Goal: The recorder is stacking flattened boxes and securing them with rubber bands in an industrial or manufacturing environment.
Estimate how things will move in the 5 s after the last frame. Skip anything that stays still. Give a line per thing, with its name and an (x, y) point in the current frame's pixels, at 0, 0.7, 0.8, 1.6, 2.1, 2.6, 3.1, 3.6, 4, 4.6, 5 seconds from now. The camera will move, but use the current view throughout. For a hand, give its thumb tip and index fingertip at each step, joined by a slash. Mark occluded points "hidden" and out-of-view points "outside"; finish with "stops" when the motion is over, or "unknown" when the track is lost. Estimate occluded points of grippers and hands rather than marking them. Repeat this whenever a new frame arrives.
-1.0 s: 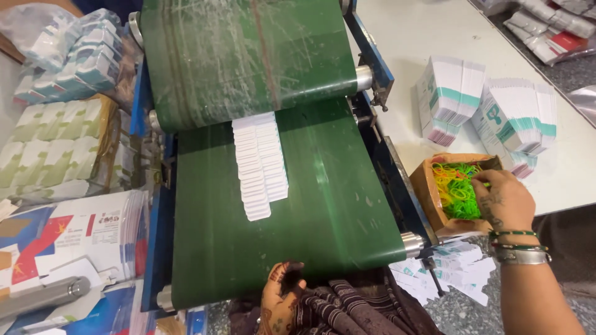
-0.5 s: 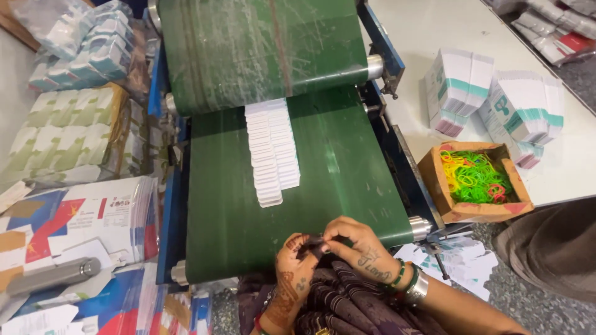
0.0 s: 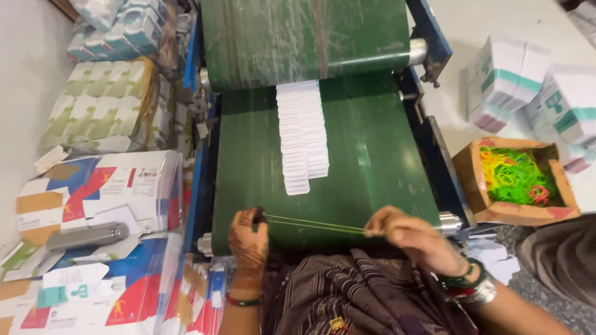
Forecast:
overlapping stack of white flattened boxes: (303, 136) (303, 136) (303, 136) (298, 147) (297, 147) (299, 143) (297, 142) (295, 143) (290, 146) stops
left hand: (268, 224)/(269, 215) (278, 209)/(268, 195) (266, 198)/(266, 189) (292, 176)/(280, 160) (291, 176)/(280, 160) (291, 166)/(279, 152) (291, 168)/(280, 154) (291, 169)/(279, 155) (291, 173)/(278, 159) (293, 185)/(277, 169) (291, 187)/(277, 171)
right hand: (392, 237)/(393, 250) (343, 189)/(346, 176) (335, 180)/(342, 171) (314, 170)/(329, 152) (310, 176)/(327, 154) (314, 163)/(322, 148) (314, 165)/(322, 148) (313, 166)/(322, 150) (313, 170)/(319, 154) (315, 182)/(321, 165) (315, 184)/(323, 167)

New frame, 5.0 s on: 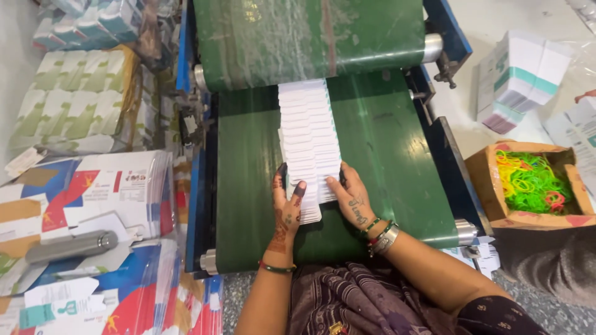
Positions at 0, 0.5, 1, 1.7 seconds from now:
left hand: (303, 183)/(287, 165) (292, 148)/(292, 144) (290, 162)/(286, 152) (288, 163)/(282, 153)
right hand: (329, 179)/(336, 160) (329, 144)/(321, 136) (325, 157)/(329, 143) (322, 159)/(327, 144)

